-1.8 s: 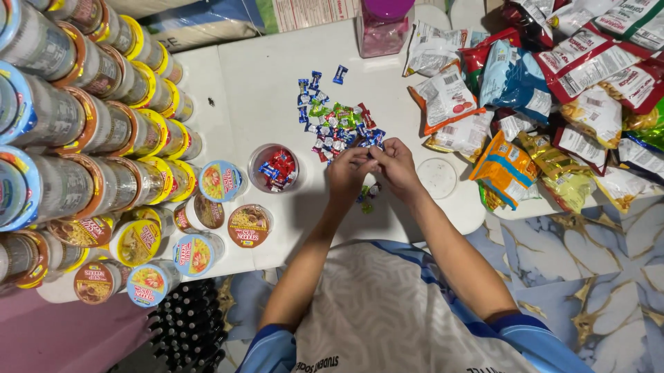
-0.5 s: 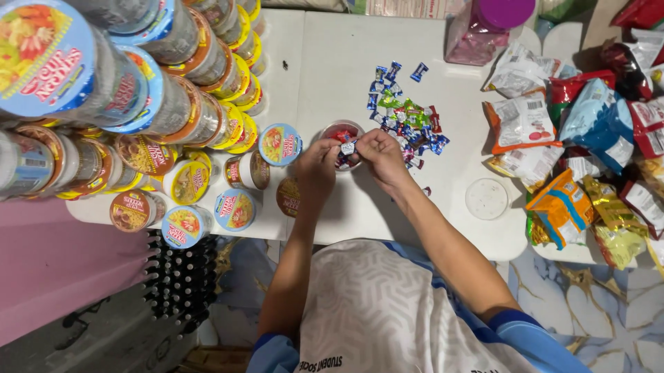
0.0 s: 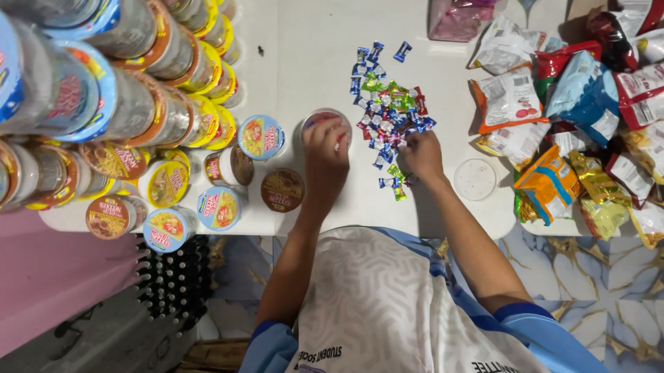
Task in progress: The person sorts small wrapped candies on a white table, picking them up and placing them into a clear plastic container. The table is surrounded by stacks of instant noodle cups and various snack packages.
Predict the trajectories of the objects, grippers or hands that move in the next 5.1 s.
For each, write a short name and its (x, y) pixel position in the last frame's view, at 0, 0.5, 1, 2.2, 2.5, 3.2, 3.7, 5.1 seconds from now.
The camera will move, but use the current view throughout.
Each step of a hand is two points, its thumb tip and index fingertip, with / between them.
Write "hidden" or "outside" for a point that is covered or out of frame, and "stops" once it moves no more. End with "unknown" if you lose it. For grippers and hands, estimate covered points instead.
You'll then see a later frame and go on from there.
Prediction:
purple and white wrapped candy: hidden (413, 141) (427, 143) (340, 148) hidden hidden hidden hidden
left hand: (342, 137)/(345, 131) (413, 152)/(411, 149) (423, 145)/(420, 145) (329, 146)/(330, 144) (330, 149)/(333, 136) (381, 173)/(376, 166) (400, 158)/(399, 150) (313, 140)/(317, 132)
right hand: (403, 148)/(409, 140) (418, 147)/(419, 145) (436, 135)/(431, 139) (353, 142)/(350, 143) (379, 139)/(375, 134) (395, 165)/(394, 160) (409, 152)/(405, 150) (392, 140)/(388, 133)

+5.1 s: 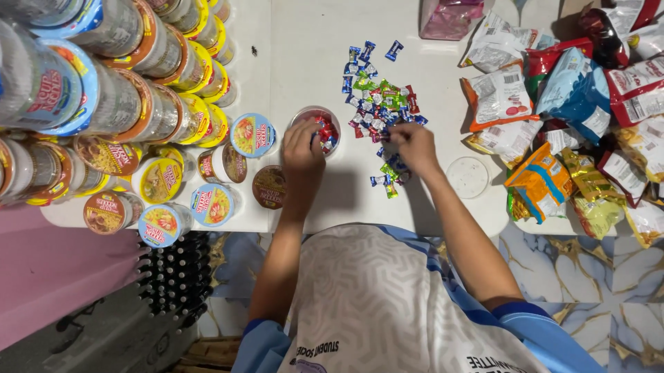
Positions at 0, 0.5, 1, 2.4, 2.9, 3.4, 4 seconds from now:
purple and white wrapped candy: hidden (398, 155) (399, 140) hidden hidden hidden hidden
left hand: (314, 134)/(317, 126) (394, 151)/(389, 137) (390, 135)/(392, 135) (379, 151)/(391, 139) (380, 173)/(386, 166) (412, 128)/(412, 123) (400, 116)/(407, 110)
right hand: (394, 137)/(390, 130) (397, 160)/(402, 156) (409, 140)/(407, 136) (403, 168)/(402, 163) (397, 179)/(397, 173) (425, 133)/(425, 126) (431, 116)/(430, 110)

